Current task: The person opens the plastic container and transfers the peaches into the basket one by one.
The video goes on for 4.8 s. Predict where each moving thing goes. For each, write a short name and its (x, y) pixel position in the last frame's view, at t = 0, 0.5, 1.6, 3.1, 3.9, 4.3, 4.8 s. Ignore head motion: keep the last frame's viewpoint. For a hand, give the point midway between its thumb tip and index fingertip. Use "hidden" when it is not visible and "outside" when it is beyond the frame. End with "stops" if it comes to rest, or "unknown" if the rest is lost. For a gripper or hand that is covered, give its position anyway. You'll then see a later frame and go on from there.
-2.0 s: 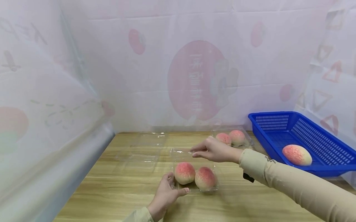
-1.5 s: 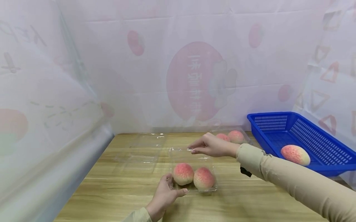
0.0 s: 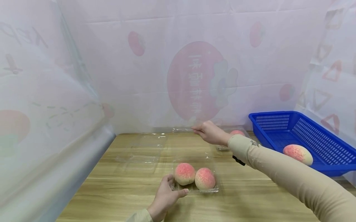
right hand: (187, 130) (188, 129) (188, 129) (202, 154) (204, 170) (201, 171) (197, 176)

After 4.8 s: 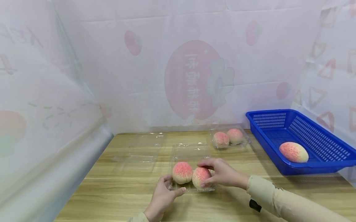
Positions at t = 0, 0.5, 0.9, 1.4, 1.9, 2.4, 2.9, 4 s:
pink and yellow peach: (202, 178) (202, 178) (202, 178) (202, 178) (202, 178) (201, 177) (201, 177) (201, 167)
right hand: (195, 174) (194, 175) (193, 175) (193, 175) (192, 175) (192, 175) (192, 176) (194, 165)

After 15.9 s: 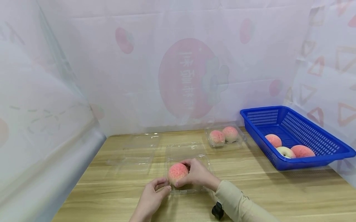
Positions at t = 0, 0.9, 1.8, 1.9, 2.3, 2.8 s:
pink and yellow peach: (179, 174) (180, 165) (190, 158) (191, 156) (200, 151) hidden
right hand: (172, 174) (174, 165) (184, 157) (186, 156) (195, 150) unknown

